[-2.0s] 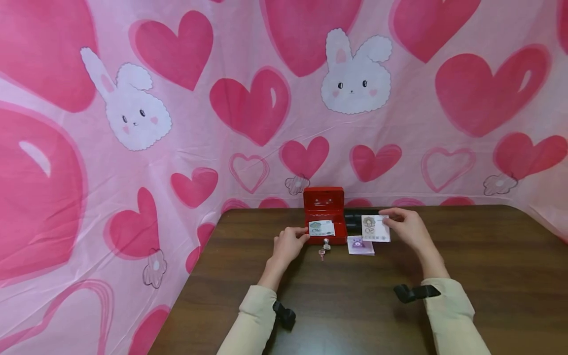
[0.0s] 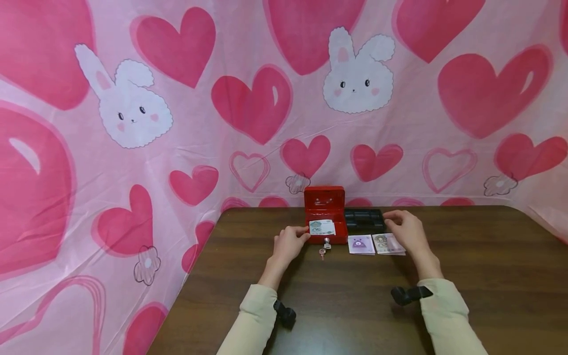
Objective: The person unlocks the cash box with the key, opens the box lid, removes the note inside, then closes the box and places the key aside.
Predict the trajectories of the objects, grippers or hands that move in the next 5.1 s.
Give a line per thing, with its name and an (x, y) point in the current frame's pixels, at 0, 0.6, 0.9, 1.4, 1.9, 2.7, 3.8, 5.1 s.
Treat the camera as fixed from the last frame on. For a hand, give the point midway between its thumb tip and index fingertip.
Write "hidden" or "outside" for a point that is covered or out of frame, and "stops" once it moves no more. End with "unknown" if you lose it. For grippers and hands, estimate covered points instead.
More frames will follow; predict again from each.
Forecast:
right hand: (389, 219) (376, 219) (369, 221) (356, 225) (344, 228) (333, 227) (326, 225) (342, 217)

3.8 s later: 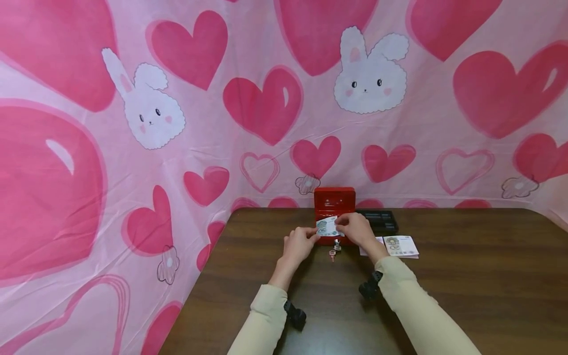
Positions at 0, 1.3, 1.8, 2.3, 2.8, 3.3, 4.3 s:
green 50-yuan banknote: (328, 227) (340, 220) (343, 220) (348, 220) (353, 223) (360, 230) (373, 255)
right hand: (337, 226) (353, 218) (356, 216) (362, 215) (366, 219) (371, 222) (384, 245)

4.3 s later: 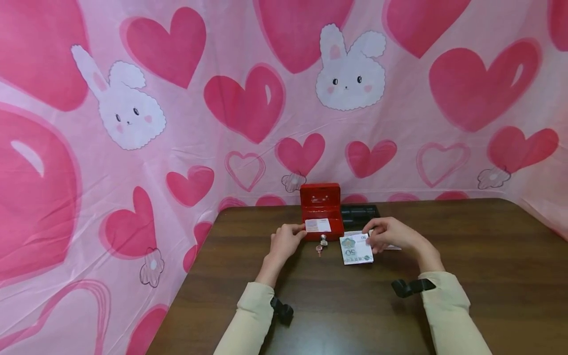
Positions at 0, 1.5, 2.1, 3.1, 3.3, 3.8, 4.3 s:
right hand: (368, 239) (365, 233) (348, 225) (327, 222) (327, 225) (322, 226) (320, 219)

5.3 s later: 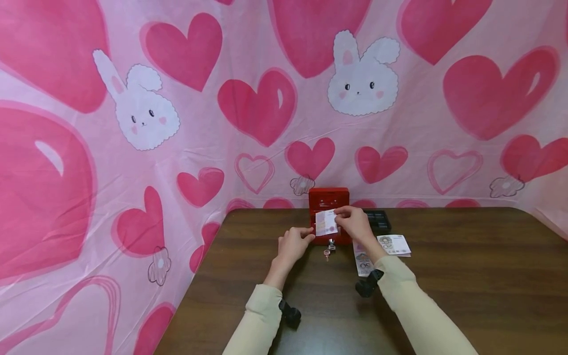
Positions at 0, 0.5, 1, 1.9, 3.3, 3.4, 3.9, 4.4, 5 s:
pink 100-yuan banknote: (327, 222) (333, 217) (346, 220) (368, 220) (400, 250) (401, 252) (404, 263) stops
right hand: (336, 216) (346, 211) (359, 212) (382, 212) (414, 240) (414, 242) (416, 245) (404, 232) (391, 227)

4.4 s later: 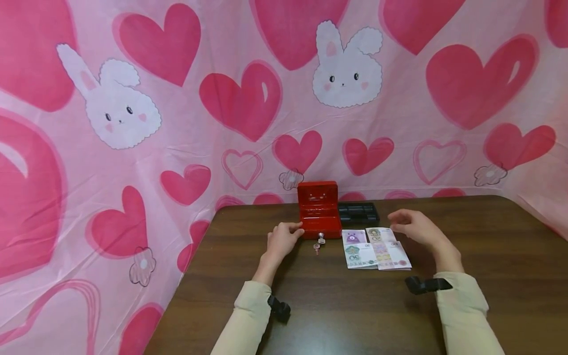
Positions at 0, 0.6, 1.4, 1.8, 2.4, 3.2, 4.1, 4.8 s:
black coin tray: (359, 214) (359, 214) (359, 213) (359, 213) (362, 210) (363, 205) (343, 211) (323, 217)
right hand: (391, 224) (379, 220) (377, 219) (380, 220) (383, 215) (384, 210) (364, 214) (343, 224)

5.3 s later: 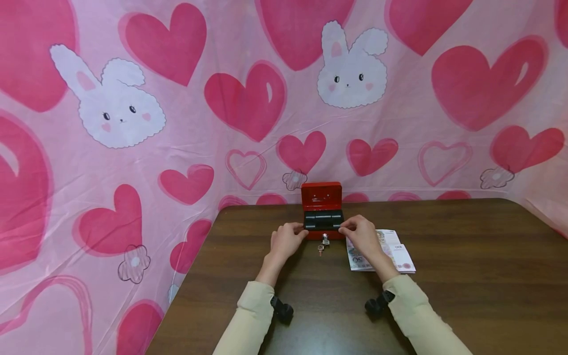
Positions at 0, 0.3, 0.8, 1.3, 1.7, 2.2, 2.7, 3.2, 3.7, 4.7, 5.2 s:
red metal cash box: (323, 210) (323, 210) (323, 210) (323, 210) (324, 211) (324, 211) (325, 216) (324, 219) stops
left hand: (307, 229) (306, 229) (304, 227) (305, 202) (305, 194) (307, 196) (306, 204) (306, 214) (308, 220) stops
right hand: (342, 230) (342, 232) (344, 228) (345, 205) (343, 191) (341, 194) (347, 202) (347, 213) (347, 219) (345, 221) (341, 219)

